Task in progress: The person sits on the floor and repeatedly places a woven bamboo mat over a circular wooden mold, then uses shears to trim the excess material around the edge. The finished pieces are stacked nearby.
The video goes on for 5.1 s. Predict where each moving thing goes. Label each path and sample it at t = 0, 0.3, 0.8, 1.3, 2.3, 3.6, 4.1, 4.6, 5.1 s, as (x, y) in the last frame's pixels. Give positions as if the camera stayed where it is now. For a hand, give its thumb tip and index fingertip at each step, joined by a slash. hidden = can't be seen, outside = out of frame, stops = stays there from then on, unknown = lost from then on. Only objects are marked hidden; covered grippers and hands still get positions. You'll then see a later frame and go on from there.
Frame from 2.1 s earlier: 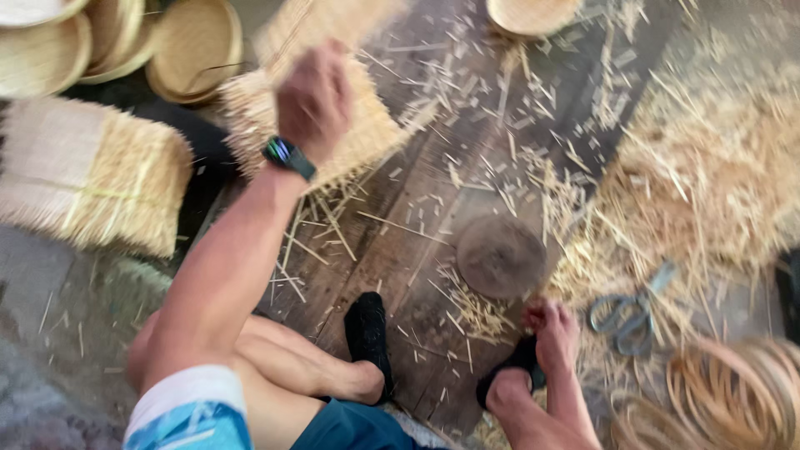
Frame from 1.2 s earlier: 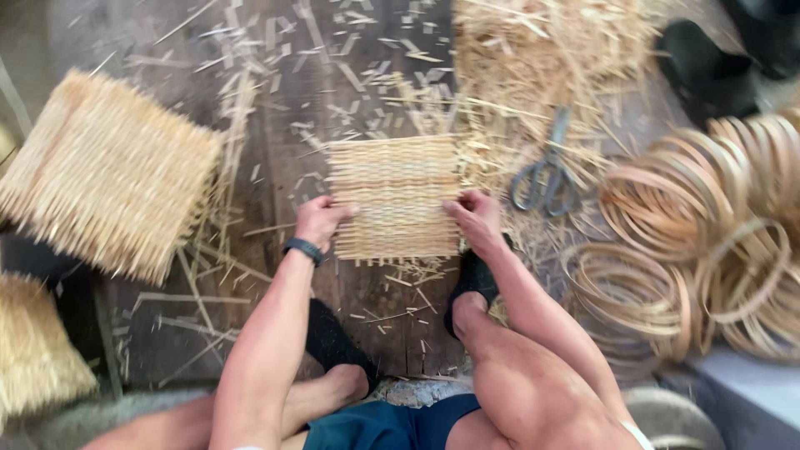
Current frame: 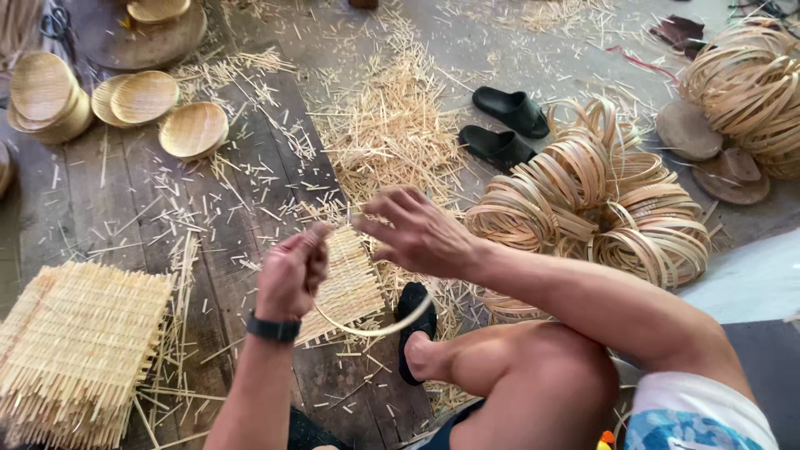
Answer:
square woven bamboo mat: (332, 283) (332, 283) (332, 283) (332, 283) (332, 283) (332, 283) (332, 283) (301, 283) (302, 261)
thin bamboo hoop: (370, 280) (380, 305) (397, 314) (283, 196) (329, 267) (356, 289) (359, 297) (345, 297) (346, 289)
left hand: (319, 228)/(326, 240) (298, 219)/(321, 258) (295, 230)/(320, 275) (206, 234)/(227, 231) (257, 257)/(274, 264) (321, 305)/(312, 302) (313, 320)/(315, 315) (320, 267)/(316, 259) (321, 260)/(324, 260)
right hand: (370, 261)/(360, 232) (327, 263)/(323, 257) (331, 264)/(322, 265) (365, 174)/(349, 192) (357, 206)/(355, 221) (379, 263)/(383, 257) (388, 271)/(395, 266) (349, 347)/(330, 303) (336, 300)/(324, 287)

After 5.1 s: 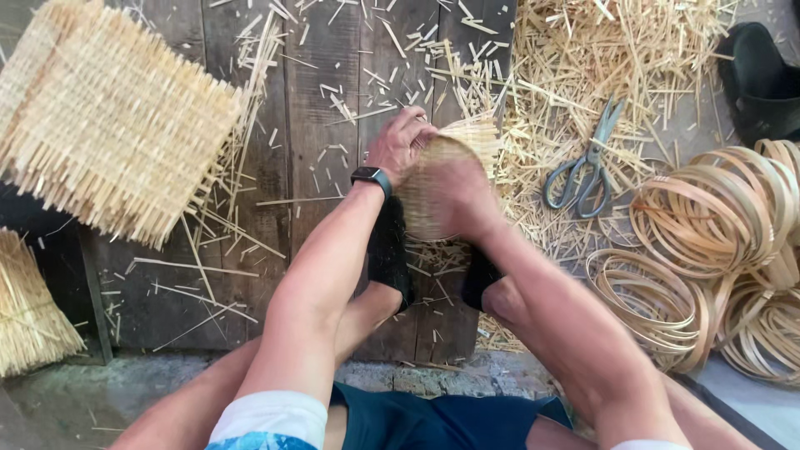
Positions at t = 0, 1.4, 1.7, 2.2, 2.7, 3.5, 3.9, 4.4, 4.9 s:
square woven bamboo mat: (444, 179) (610, 232) (576, 196) (542, 189) (511, 191) (525, 205) (553, 203) (571, 206) (582, 210)
round wooden mold: hidden (463, 195) (449, 188) (453, 185) (453, 189) (452, 194) (453, 190) (457, 195) (461, 199)
large metal shears: (590, 160) (604, 170) (572, 246) (588, 169) (529, 192) (533, 179) (526, 178) (515, 174) (508, 174)
left hand: (431, 131)/(432, 130) (472, 214)/(447, 172) (476, 205)/(443, 161) (477, 211)/(444, 155) (463, 220)/(455, 157) (453, 228)/(478, 176) (478, 213)/(444, 158) (457, 227)/(475, 172) (482, 220)/(445, 165)
right hand: (428, 199)/(420, 172) (576, 208)/(580, 199) (568, 260)/(572, 256) (574, 176)/(599, 177) (531, 215)/(560, 191) (537, 189)/(563, 179) (540, 189)/(563, 180) (525, 186)/(550, 175) (523, 191)/(549, 173)

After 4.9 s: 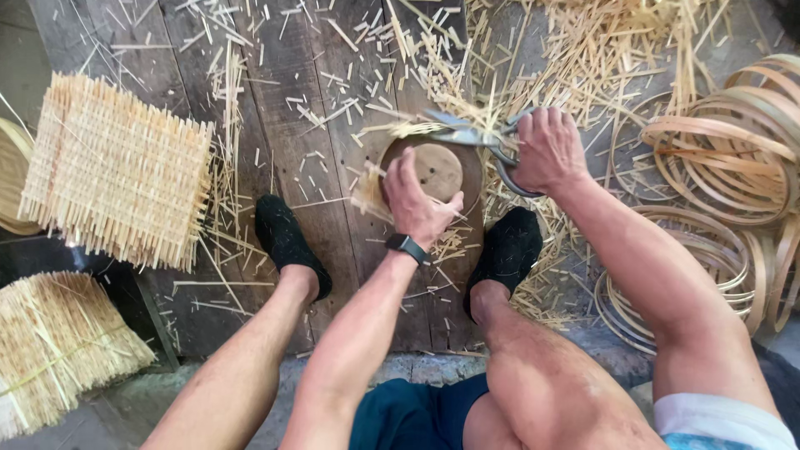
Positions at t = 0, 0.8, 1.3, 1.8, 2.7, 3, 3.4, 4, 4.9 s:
round wooden mold: (430, 176) (437, 179) (430, 178) (424, 181) (431, 180) (437, 184) (433, 177) (444, 187) (440, 168)
large metal shears: (492, 139) (499, 143) (494, 142) (492, 147) (500, 140) (491, 139) (558, 86) (590, 74) (590, 74)
left hand: (460, 193)/(404, 147) (448, 219)/(457, 155) (460, 199)/(429, 146) (455, 209)/(436, 149) (441, 225)/(461, 176) (433, 235)/(470, 189) (460, 213)/(463, 161) (447, 130)/(434, 132) (395, 151)/(389, 150)
right hand: (508, 154)/(537, 129) (517, 156)/(542, 130) (519, 160)/(534, 137) (515, 157)/(536, 144) (523, 148)/(546, 133) (514, 157)/(538, 125) (560, 122)/(595, 122) (482, 162)/(486, 162) (506, 81)/(506, 86)

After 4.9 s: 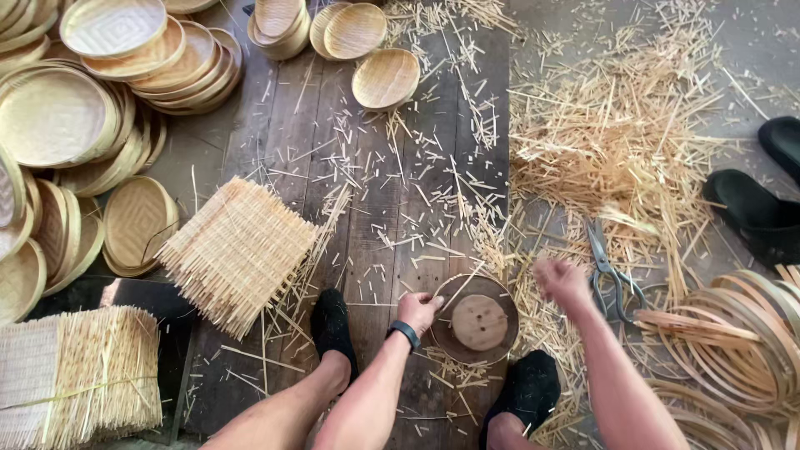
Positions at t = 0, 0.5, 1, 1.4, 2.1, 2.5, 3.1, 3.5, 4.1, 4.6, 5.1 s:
square woven bamboo mat: hidden hidden hidden (485, 300) (461, 312) (382, 78) (389, 80) stops
thin bamboo hoop: (475, 319) (481, 318) (477, 298) (485, 300) (461, 312) (382, 78) (389, 80) stops
round wooden mold: (476, 320) (481, 317) (477, 298) (489, 308) (548, 318) (566, 333) (485, 296) (440, 294) (439, 288) stops
left hand: (442, 297)/(436, 296) (442, 299)/(439, 297) (458, 329)/(461, 324) (461, 301)/(460, 282) (430, 279)/(427, 287) (370, 149)/(389, 158) (455, 280)/(456, 279) (315, 245)/(292, 219) (279, 273)/(260, 254) stops
right hand: (537, 263)/(536, 267) (522, 310)/(518, 315) (504, 325)/(501, 326) (493, 317)/(520, 283) (574, 335)/(558, 307) (599, 349)/(577, 332) (536, 290)/(508, 284) (481, 313)/(477, 314) (500, 311)/(494, 312) (508, 311)/(501, 312) (508, 311)/(502, 311)

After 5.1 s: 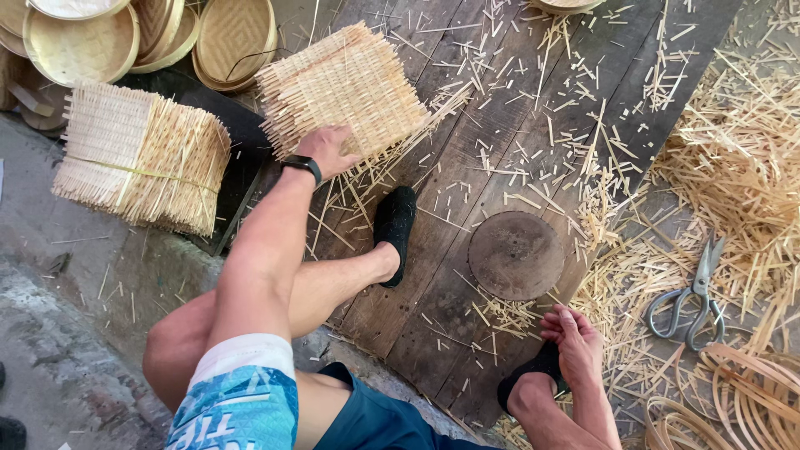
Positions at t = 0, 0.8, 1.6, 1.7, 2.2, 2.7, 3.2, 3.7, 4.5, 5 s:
square woven bamboo mat: (344, 95) (540, 258) (542, 254) (542, 263) stops
thin bamboo hoop: hidden hidden hidden hidden outside outside (698, 275) (592, 283) (559, 255) (534, 263)
left hand: (358, 156)/(348, 133) (488, 299)/(504, 288) (469, 221)/(455, 199) (463, 206)/(447, 184) (471, 192)/(464, 179) (647, 237)/(636, 260) (660, 288)/(643, 266) (576, 195)/(539, 212) (514, 202)/(513, 213) (496, 239)/(494, 231)
right hand: (566, 313)/(557, 310) (566, 292)/(568, 291) (748, 344)/(777, 340) (782, 392)/outside outside outside (792, 264)/(724, 275) (699, 272)/(697, 325) (618, 287)/(622, 283) (582, 289)/(587, 284)

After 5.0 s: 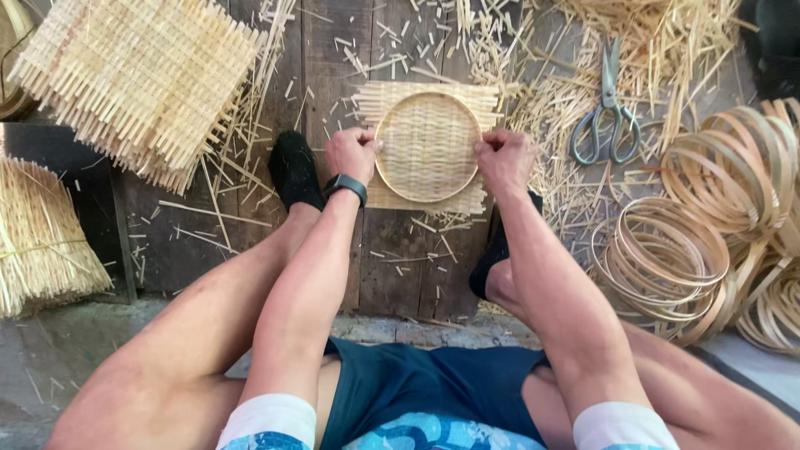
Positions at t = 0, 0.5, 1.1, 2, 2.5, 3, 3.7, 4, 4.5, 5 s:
round wooden mold: hidden hidden hidden hidden hidden hidden (429, 151) (426, 145) (449, 144) (449, 149)
large metal shears: (608, 105) (608, 105) (608, 105) (608, 105) (608, 105) (608, 105) (608, 105) (584, 112) (533, 150) (511, 137)
square woven bamboo mat: (424, 146) (424, 146) (424, 146) (417, 140) (428, 135) (428, 156) (431, 157) (426, 148) (449, 146) (449, 151)
left hand: (378, 142)/(372, 134) (380, 140)/(375, 135) (379, 144)/(375, 142) (419, 109)/(418, 91) (426, 98)/(429, 92) (430, 101)/(424, 112) (410, 200)/(415, 190) (458, 158)/(424, 103) (481, 174)/(447, 105) (467, 175)/(455, 106)
right hand: (482, 148)/(484, 140) (482, 147)/(487, 141) (481, 149)/(485, 142) (412, 209)/(411, 131) (417, 197)/(402, 148) (454, 107)/(455, 121) (584, 168)/(590, 163) (569, 160)/(594, 144) (520, 170)/(548, 156) (518, 149)/(540, 134)

